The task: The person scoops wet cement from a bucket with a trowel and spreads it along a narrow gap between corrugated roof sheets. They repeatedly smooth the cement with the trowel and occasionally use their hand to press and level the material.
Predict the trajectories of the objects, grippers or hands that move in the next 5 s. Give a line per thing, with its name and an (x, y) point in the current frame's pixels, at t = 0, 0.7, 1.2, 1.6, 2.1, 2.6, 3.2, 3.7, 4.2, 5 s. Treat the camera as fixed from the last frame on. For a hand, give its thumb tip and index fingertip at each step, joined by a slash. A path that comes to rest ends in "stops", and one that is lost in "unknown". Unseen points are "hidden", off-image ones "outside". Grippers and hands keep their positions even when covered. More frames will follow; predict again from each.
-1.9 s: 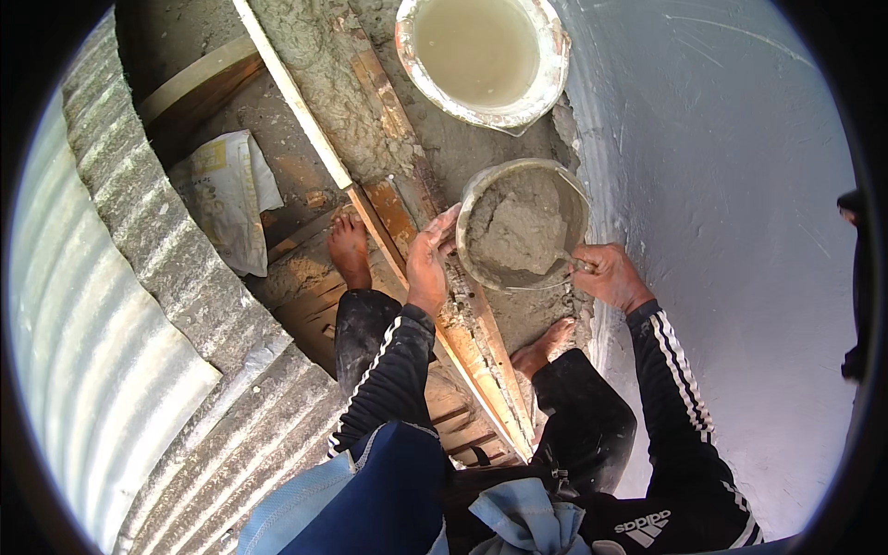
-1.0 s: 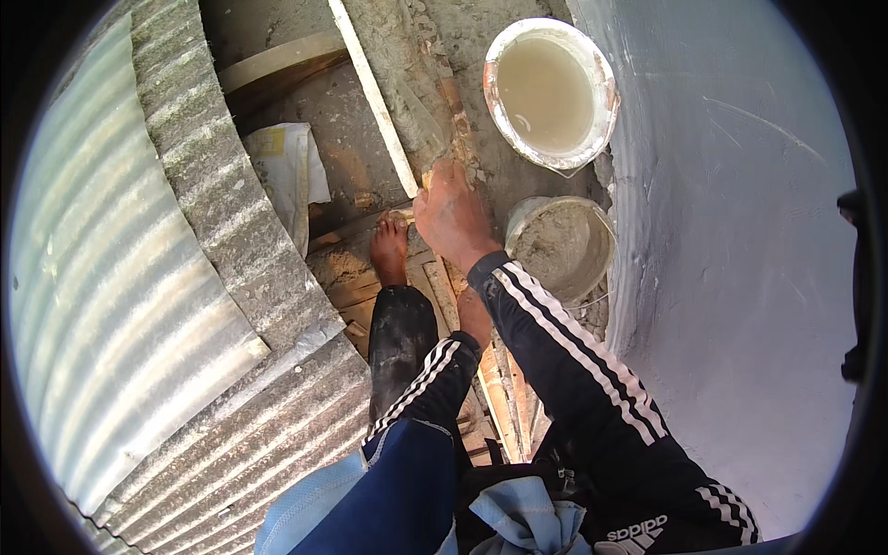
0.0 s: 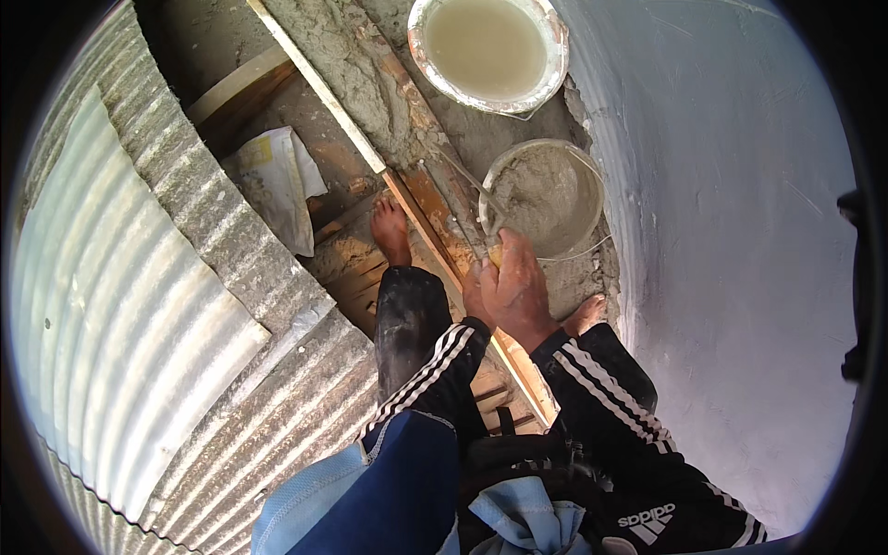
grey cement bucket with wire handle: (541, 198) (543, 200) (556, 216) (563, 215) (553, 192) (546, 193) (546, 193) (553, 202) (565, 208) (551, 190)
wooden-handled metal trowel: (465, 180) (606, 232) (565, 246) (545, 253) (566, 227) (460, 227) (569, 227) (571, 213) (547, 227) (483, 211)
left hand: (496, 271)/(492, 257) (474, 221)/(462, 192) (507, 254)/(515, 215) (509, 253)/(523, 214) (483, 192)/(489, 157) (395, 218)/(400, 205) (421, 226)/(409, 200) (504, 179)/(506, 163) (518, 191)/(519, 172) (404, 236)/(400, 213)
right hand: (488, 263)/(503, 237) (603, 265)/(618, 260) (568, 257)/(572, 258) (552, 245)/(556, 246) (566, 253)/(569, 249) (474, 269)/(486, 242) (559, 274)/(572, 255) (567, 236)/(573, 237) (548, 239)/(551, 227) (494, 253)/(503, 236)

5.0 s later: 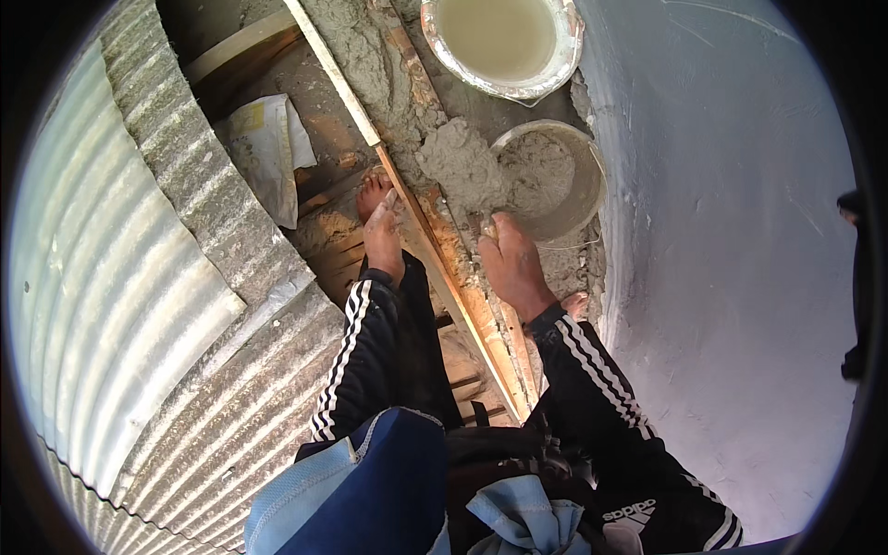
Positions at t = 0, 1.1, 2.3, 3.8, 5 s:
grey cement bucket with wire handle: (548, 180) (541, 181) (545, 181) (545, 181) (561, 212)
wooden-handled metal trowel: (476, 194) (574, 185) (481, 191) (454, 210) (523, 240)
left hand: (391, 213)/(389, 190) (494, 149)/(492, 126) (396, 207)/(380, 192) (406, 233)/(402, 225) (510, 226)/(541, 198)
right hand: (483, 238)/(494, 222) (579, 207)/(582, 202) (487, 230)/(494, 215) (450, 258)/(463, 239) (528, 255)/(533, 239)

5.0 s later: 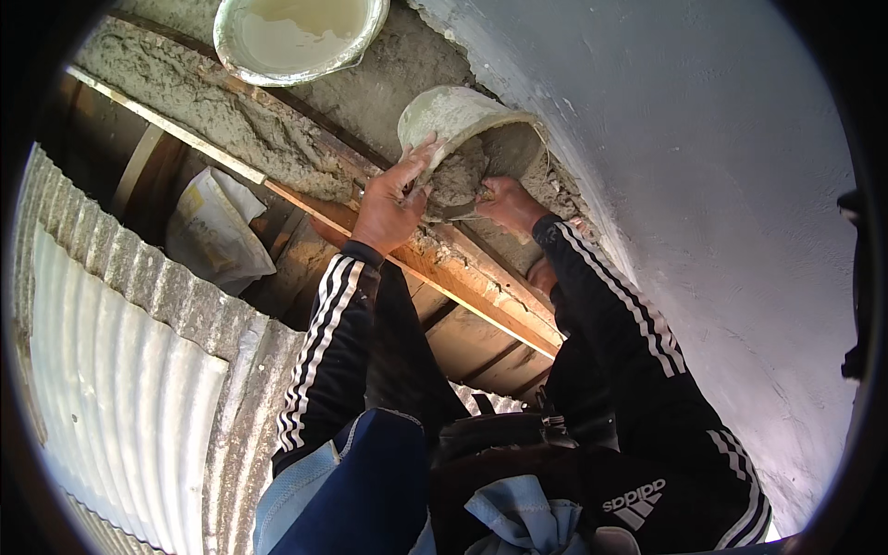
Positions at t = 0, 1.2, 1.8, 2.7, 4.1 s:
grey cement bucket with wire handle: (469, 147) (444, 120) (444, 120) (482, 144) (452, 118)
wooden-handled metal trowel: (469, 191) (406, 228) (428, 229) (488, 175) (396, 220)
left hand: (422, 188)/(435, 145) (276, 226)/(279, 202) (355, 228)/(343, 201) (440, 187)/(452, 143) (325, 236)/(331, 231)
right hand: (477, 206)/(482, 186) (415, 269)/(421, 251) (452, 256)/(465, 234) (490, 206)/(496, 197) (413, 259)/(420, 235)

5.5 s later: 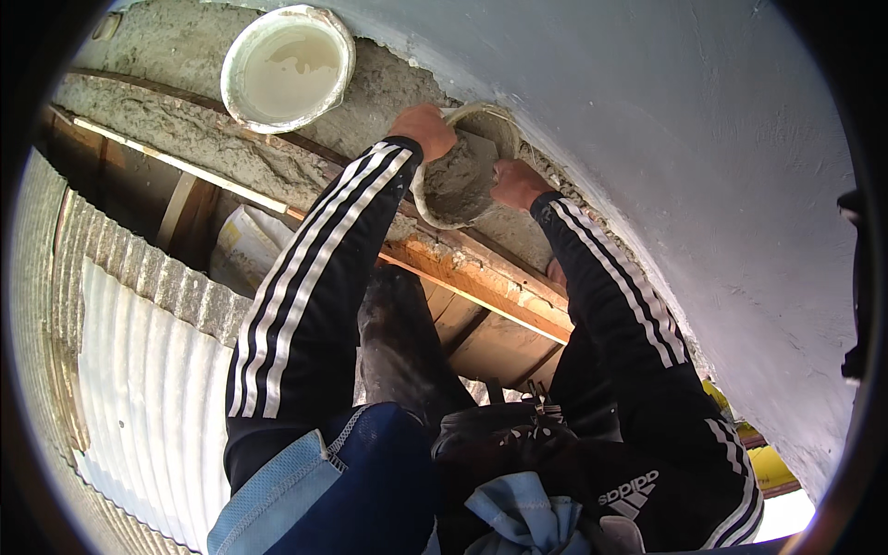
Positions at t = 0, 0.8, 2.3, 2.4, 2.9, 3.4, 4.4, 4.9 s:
grey cement bucket with wire handle: (465, 164) (331, 272) (236, 305) (235, 306) (150, 338) (122, 336) (218, 269) (215, 277)
wooden-handled metal trowel: (480, 161) (409, 259) (371, 212) (365, 206) (157, 303) (192, 335) (455, 255) (449, 265)
left hand: (446, 136)/(435, 131) (340, 325)/(338, 318) (257, 368)/(249, 360) (258, 368)/(254, 363) (197, 408)/(194, 397) (175, 417)/(171, 407) (244, 325)/(239, 317) (240, 345)/(240, 340)
right hand: (500, 188)/(500, 184) (450, 283)/(450, 273) (395, 248)/(405, 230) (399, 259)/(403, 236) (208, 328)/(195, 302) (222, 375)/(235, 351) (474, 262)/(472, 231) (470, 324)/(485, 290)

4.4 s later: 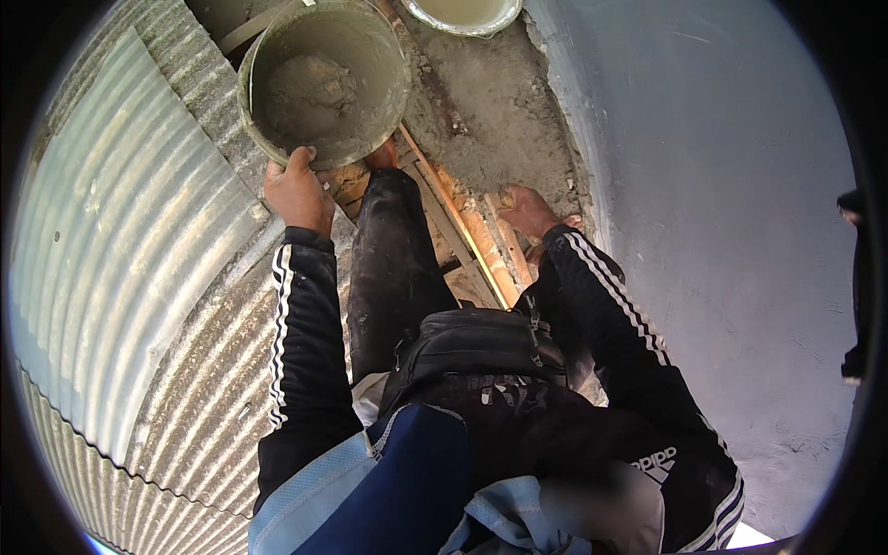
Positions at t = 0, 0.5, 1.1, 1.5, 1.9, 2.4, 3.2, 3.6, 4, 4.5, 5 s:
grey cement bucket with wire handle: (325, 83) (343, 82) outside hidden hidden hidden (237, 88) (252, 96) (248, 108) (237, 111) (227, 118)
wooden-handled metal trowel: (486, 194) (516, 189) hidden hidden hidden outside (478, 185) (495, 204) (466, 169) (471, 156) (449, 129)
left hand: (306, 149)/(303, 140) (307, 159)/(309, 155) (211, 100)/(218, 53) unknown
right hand: (501, 206)/(507, 184) (515, 238)/(525, 222) (408, 71)/outside unknown

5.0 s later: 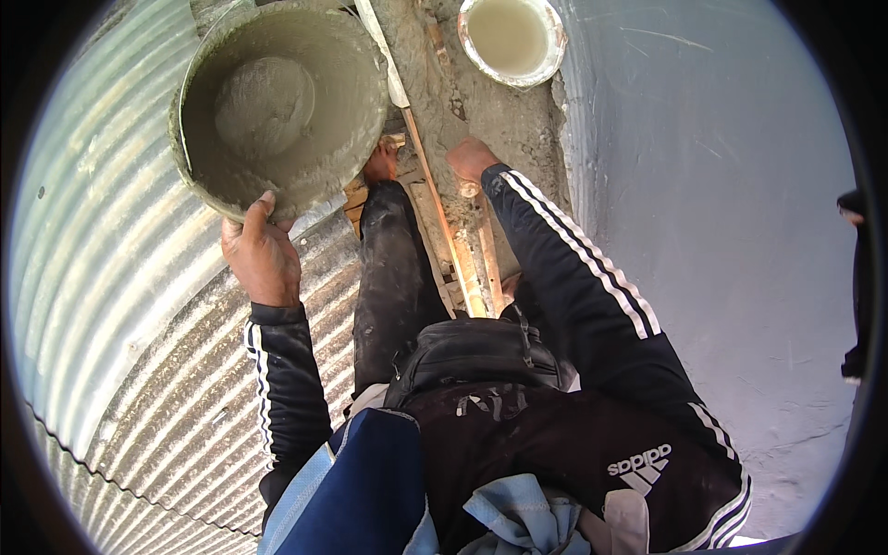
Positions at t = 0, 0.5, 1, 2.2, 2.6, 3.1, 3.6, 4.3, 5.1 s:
grey cement bucket with wire handle: (280, 111) (309, 98) outside hidden hidden outside (263, 104) (297, 92) (653, 251)
wooden-handled metal trowel: (462, 164) (503, 163) (369, 95) hidden (533, 129) (534, 169) (465, 155) (490, 161) hidden
left hand: (263, 198)/(250, 179) (281, 187)/(278, 175) (267, 176)/(262, 157) unknown
right hand: (460, 165)/(461, 163) (505, 211)/(512, 192) (436, 216)/(448, 152) (643, 236)/(576, 171) (638, 176)/(473, 210) (553, 204)/(528, 188) (454, 184)/(473, 168) (477, 177)/(491, 170) (620, 343)/(625, 341)

